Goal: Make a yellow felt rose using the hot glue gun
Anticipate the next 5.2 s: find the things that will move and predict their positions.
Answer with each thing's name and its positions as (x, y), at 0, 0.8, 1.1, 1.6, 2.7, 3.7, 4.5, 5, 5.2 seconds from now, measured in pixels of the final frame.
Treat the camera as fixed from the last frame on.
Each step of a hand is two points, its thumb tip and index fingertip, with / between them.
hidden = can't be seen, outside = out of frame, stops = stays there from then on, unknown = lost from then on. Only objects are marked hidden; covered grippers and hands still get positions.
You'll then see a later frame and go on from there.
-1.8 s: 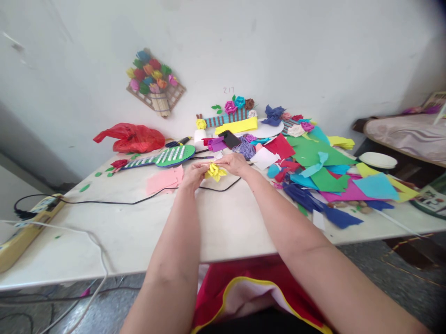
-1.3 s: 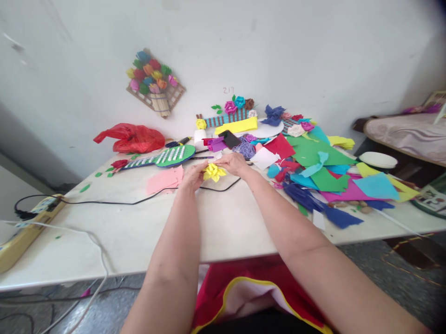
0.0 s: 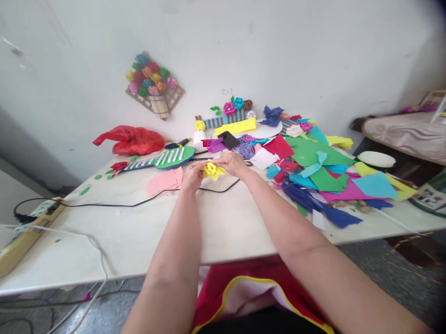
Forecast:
yellow felt rose: (213, 171) (215, 171) (215, 170) (214, 170) (212, 167) (213, 167) (210, 164) stops
white hot glue gun: hidden hidden hidden hidden (227, 161) (223, 163) (236, 140) (229, 147) (230, 146)
thin wooden stick: hidden hidden hidden (217, 161) (238, 157) hidden hidden hidden hidden
left hand: (208, 164)/(208, 164) (212, 164)/(210, 165) (211, 163)/(209, 165) (210, 163)/(209, 164) (207, 161)/(206, 162) (208, 162)/(207, 163) (206, 158)/(205, 160) (203, 156)/(204, 157) (202, 156)/(203, 157)
right hand: (215, 163)/(210, 162) (216, 163)/(212, 157) (217, 162)/(217, 159) (220, 161)/(223, 164) (243, 163)/(244, 162) (229, 168)/(225, 159) (231, 153)/(233, 149) (228, 160)/(232, 162) (229, 159)/(234, 164)

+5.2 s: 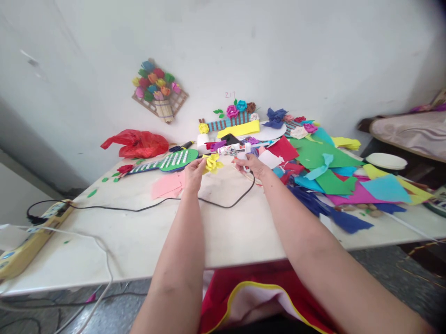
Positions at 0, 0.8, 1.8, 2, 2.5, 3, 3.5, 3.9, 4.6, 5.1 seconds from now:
white hot glue gun: (234, 149) (235, 152) (234, 152) (234, 152) (236, 149) (237, 152) (223, 168) (214, 182) stops
left hand: (206, 159)/(207, 160) (204, 158)/(205, 161) (205, 159)/(205, 161) (206, 159)/(205, 161) (205, 160)/(205, 162) (202, 159)/(202, 162) (203, 158)/(203, 160) (206, 161)/(205, 162) (211, 164)/(210, 164) (214, 165)/(214, 167)
right hand: (233, 162)/(238, 167) (231, 162)/(237, 167) (230, 162)/(238, 164) (230, 162)/(237, 164) (232, 158)/(238, 164) (232, 159)/(236, 158) (230, 172)/(226, 164) (230, 169)/(226, 164) (219, 162)/(218, 164) (219, 163)/(220, 166)

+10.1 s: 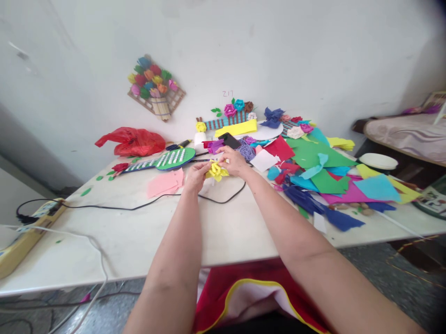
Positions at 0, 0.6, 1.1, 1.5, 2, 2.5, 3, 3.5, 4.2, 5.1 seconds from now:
yellow felt rose: (217, 171) (217, 170) (215, 168) (211, 165) (209, 164) (208, 162) (209, 162) (211, 161) (213, 169) (216, 173)
left hand: (213, 165)/(213, 165) (213, 165)/(213, 165) (209, 163)/(208, 162) (204, 162)/(203, 161) (201, 159)/(200, 157) (201, 159)/(198, 157) (203, 158)/(200, 158) (204, 158)/(202, 158) (204, 159)/(201, 161) (215, 166)/(210, 163)
right hand: (219, 164)/(219, 166) (219, 164)/(219, 166) (224, 157)/(220, 158) (226, 154)/(224, 155) (222, 156)/(223, 160) (218, 162)/(217, 162) (214, 164)/(216, 164) (218, 161)/(218, 162) (221, 163)/(223, 166) (221, 165)/(222, 168)

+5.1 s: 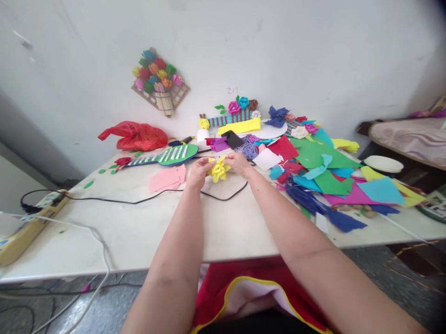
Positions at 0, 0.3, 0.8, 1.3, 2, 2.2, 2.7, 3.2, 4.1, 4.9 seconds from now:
right hand: (223, 162)/(225, 165) (223, 162)/(223, 161) (222, 162)/(219, 157) (223, 161)/(219, 160) (222, 162)/(220, 163) (222, 163)/(219, 163) (222, 164)/(217, 160) (222, 163)/(217, 156) (220, 163)/(217, 157) (221, 163)/(221, 164)

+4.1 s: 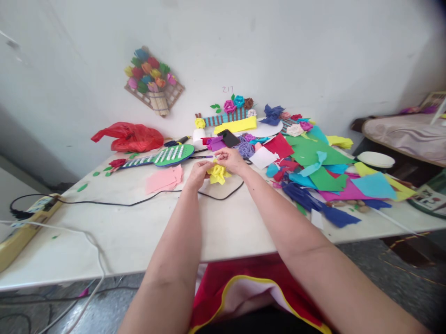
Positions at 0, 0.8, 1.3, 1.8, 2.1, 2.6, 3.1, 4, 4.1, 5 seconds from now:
right hand: (217, 163)/(213, 157) (218, 162)/(217, 163) (220, 163)/(221, 165) (218, 156)/(216, 157) (216, 161)/(216, 161) (215, 162)/(217, 163) (215, 160)/(216, 162) (242, 163)/(240, 163) unknown

